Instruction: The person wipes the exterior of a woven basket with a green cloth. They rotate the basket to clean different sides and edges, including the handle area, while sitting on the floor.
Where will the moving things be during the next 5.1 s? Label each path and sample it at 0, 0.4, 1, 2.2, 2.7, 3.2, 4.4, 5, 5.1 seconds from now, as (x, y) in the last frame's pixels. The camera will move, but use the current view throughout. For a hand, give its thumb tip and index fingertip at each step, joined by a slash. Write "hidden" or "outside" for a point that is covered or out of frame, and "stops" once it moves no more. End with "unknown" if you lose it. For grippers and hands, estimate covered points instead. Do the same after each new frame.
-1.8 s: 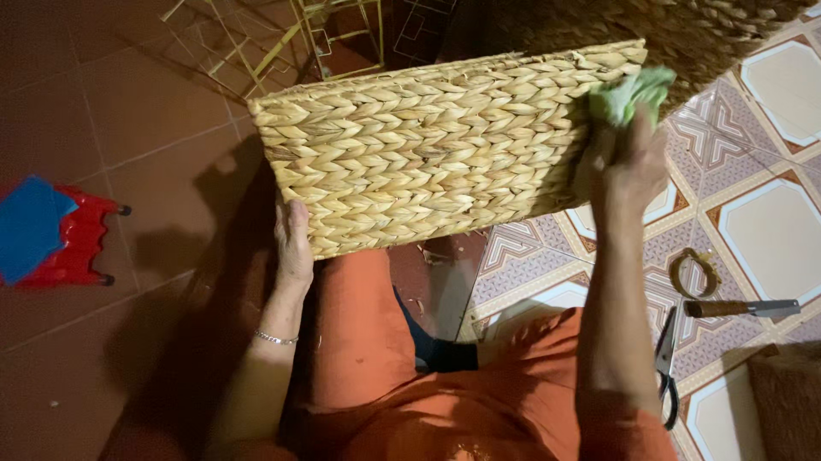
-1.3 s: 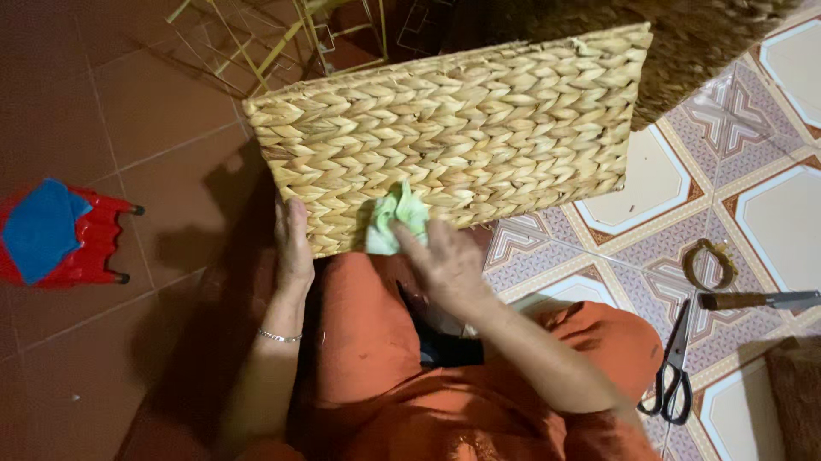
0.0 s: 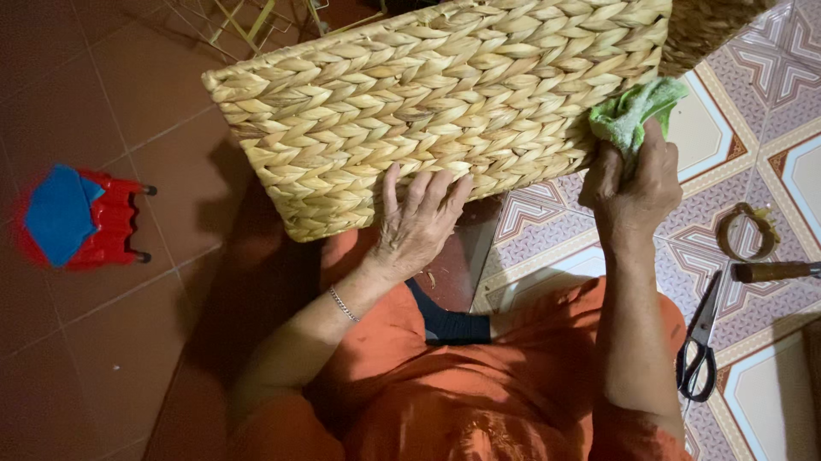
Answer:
light woven rectangular basket: (443, 113) (443, 104) (449, 96) (446, 101) (448, 97) (461, 100) (464, 123) (487, 117) (486, 118)
green cloth: (635, 111) (632, 109) (638, 109) (637, 113) (638, 112) (728, 20) outside outside outside
left hand: (458, 210)/(467, 178) (463, 212)/(465, 176) (415, 115)/(406, 112) (453, 188)/(449, 126) (452, 180)/(445, 123) (252, 49)/(254, 41) (298, 113)/(294, 129) (512, 4)/(477, 29) (509, 0)/(469, 36)
right hand: (618, 148)/(645, 119) (611, 148)/(641, 119) (616, 148)/(647, 116) (614, 144)/(647, 119) (613, 150)/(647, 122) (690, 92)/(712, 51) (653, 32)/outside (664, 30)/outside (662, 34)/outside

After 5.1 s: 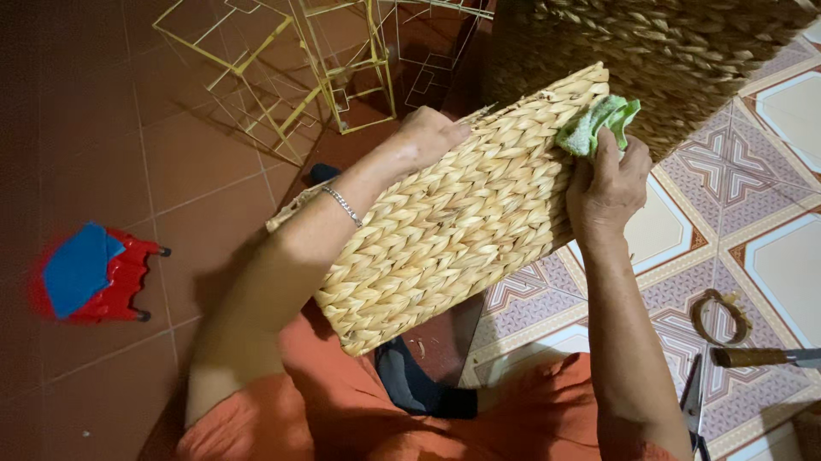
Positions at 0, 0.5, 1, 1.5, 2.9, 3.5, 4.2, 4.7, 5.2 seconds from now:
light woven rectangular basket: (453, 215) (454, 215) (454, 212) (454, 205) (450, 210) (443, 202) (454, 195) (450, 208) (451, 204)
green cloth: (597, 123) (597, 124) (596, 126) (592, 122) (538, 152) (422, 219) (315, 333) (579, 189) (326, 304)
left hand: (469, 128)/(438, 152) (483, 123)/(463, 152) (476, 135)/(460, 149) (416, 155)/(383, 167) (340, 186)/(331, 208) (312, 183)/(321, 184) (310, 180)/(316, 185) (316, 182)/(305, 209) (314, 185)/(320, 197)
right hand: (588, 159)/(602, 130) (588, 160)/(602, 131) (589, 162)/(599, 134) (587, 164)/(594, 135) (531, 182)/(540, 144) (453, 243)/(424, 218) (341, 361)/(319, 332) (574, 218)/(595, 195) (357, 336)/(332, 305)

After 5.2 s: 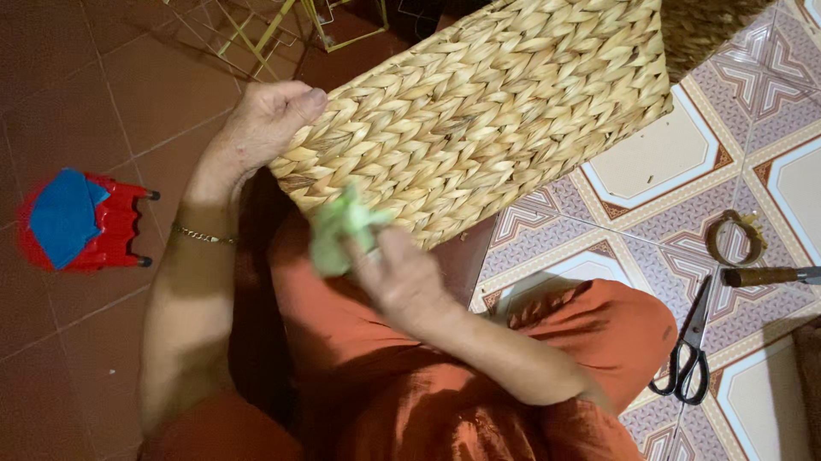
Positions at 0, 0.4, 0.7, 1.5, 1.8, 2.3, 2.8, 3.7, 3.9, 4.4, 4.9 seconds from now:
light woven rectangular basket: (477, 118) (472, 130) (467, 129) (465, 136) (469, 122) (471, 111) (467, 112) (474, 124) (475, 127) (474, 125) (468, 129)
green cloth: (344, 230) (564, 98) (610, 87) (600, 78) (697, 87) (496, 191) (695, 85) (647, 100) (677, 100) (382, 264) (630, 109)
left hand: (321, 97)/(328, 114) (323, 99)/(314, 127) (329, 103)/(319, 135) (328, 95)/(326, 124) (326, 99)/(327, 124) (311, 81)/(322, 97) (314, 83)/(324, 102) (315, 89)/(323, 107) (320, 92)/(330, 110) (315, 88)/(322, 107) (319, 87)/(325, 117)
right hand: (377, 264)/(351, 231) (557, 141)/(567, 101) (597, 128)/(607, 94) (599, 111)/(615, 71) (688, 99)/(721, 70) (496, 226)/(510, 194) (662, 124)/(707, 96) (634, 141)/(665, 101) (653, 140)/(687, 107) (398, 297)/(384, 269) (624, 152)/(643, 111)

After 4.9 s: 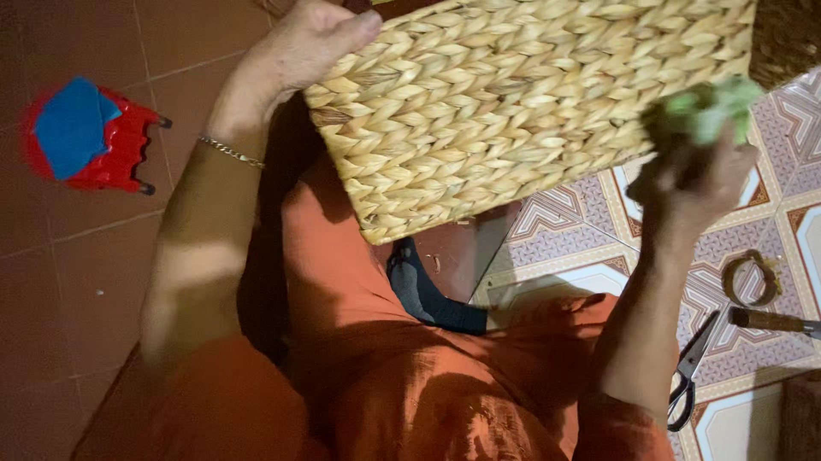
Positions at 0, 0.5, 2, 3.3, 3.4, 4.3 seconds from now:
light woven rectangular basket: (526, 100) (544, 98) (556, 105) (549, 97) (551, 101) (543, 95)
green cloth: (706, 111) (420, 215) outside outside outside (771, 26)
left hand: (376, 21)/(375, 58) (384, 33)/(373, 70) (418, 53)/(424, 71) (413, 34)/(410, 70) (408, 15)/(407, 59) (396, 6)/(392, 50)
right hand: (685, 158)/(721, 115) (440, 246)/(422, 214) (707, 21)/outside (775, 25)/outside (725, 31)/outside (729, 62)/(775, 31)

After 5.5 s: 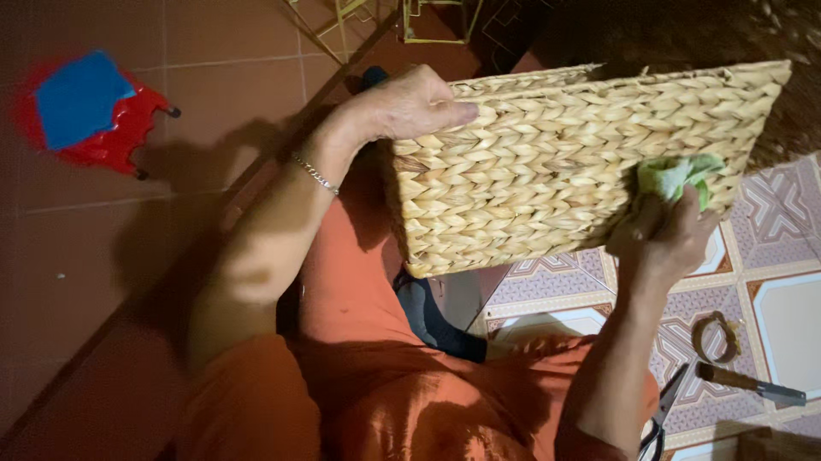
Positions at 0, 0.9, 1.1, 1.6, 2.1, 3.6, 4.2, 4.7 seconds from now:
light woven rectangular basket: (577, 166) (566, 169) (562, 167) (546, 160) (542, 157) (573, 149) (569, 152) (569, 137)
green cloth: (677, 177) (690, 192) (685, 203) (526, 239) (742, 188) (546, 217) (612, 211) (761, 180)
left hand: (472, 115)/(439, 126) (453, 82)/(434, 108) (447, 83)/(431, 102) (437, 70)/(421, 91) (437, 66)/(424, 84) (463, 49)/(432, 62) (464, 53)/(429, 67) (461, 55)/(427, 70)
right hand: (666, 200)/(676, 184) (662, 220)/(698, 201) (657, 228)/(702, 207) (509, 261)/(531, 238) (708, 222)/(749, 201) (523, 243)/(559, 221) (599, 237)/(624, 215) (739, 199)/(774, 188)

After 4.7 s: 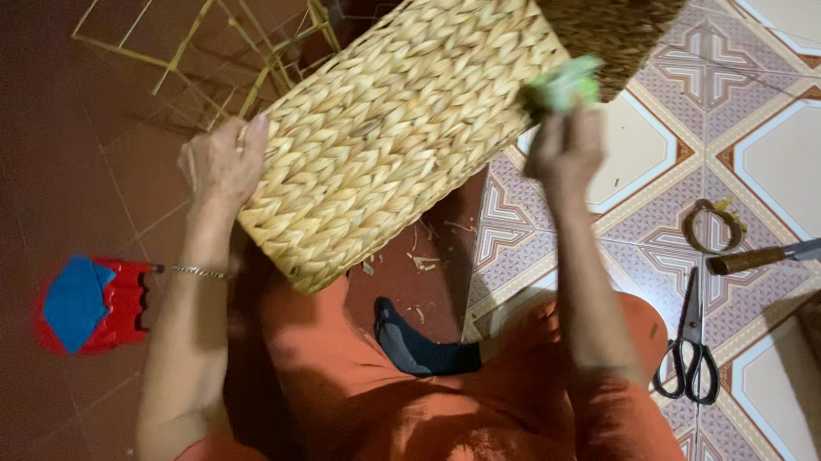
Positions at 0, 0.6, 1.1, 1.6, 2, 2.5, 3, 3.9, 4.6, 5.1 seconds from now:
light woven rectangular basket: (404, 132) (410, 134) (416, 137) (419, 131) (418, 131) (401, 127) (404, 119) (396, 119) stops
green cloth: (562, 86) (424, 191) (539, 122) (478, 162) (607, 128) (545, 144) (563, 91) (552, 98) (523, 137) (419, 138)
left hand: (259, 122)/(251, 144) (262, 115)/(254, 141) (274, 122)/(264, 140) (278, 108)/(268, 126) (281, 97)/(263, 104) (276, 105)/(263, 109) (287, 100)/(285, 108) (413, 81)/(385, 101) (480, 63)/(441, 82) (489, 71)/(463, 91)
right hand: (559, 110)/(573, 87) (436, 230)/(426, 196) (531, 147)/(544, 123) (487, 177)/(485, 150) (600, 134)/(608, 115) (531, 167)/(541, 143) (557, 131)/(569, 91) (549, 134)/(552, 94) (525, 164)/(529, 130) (413, 182)/(417, 131)

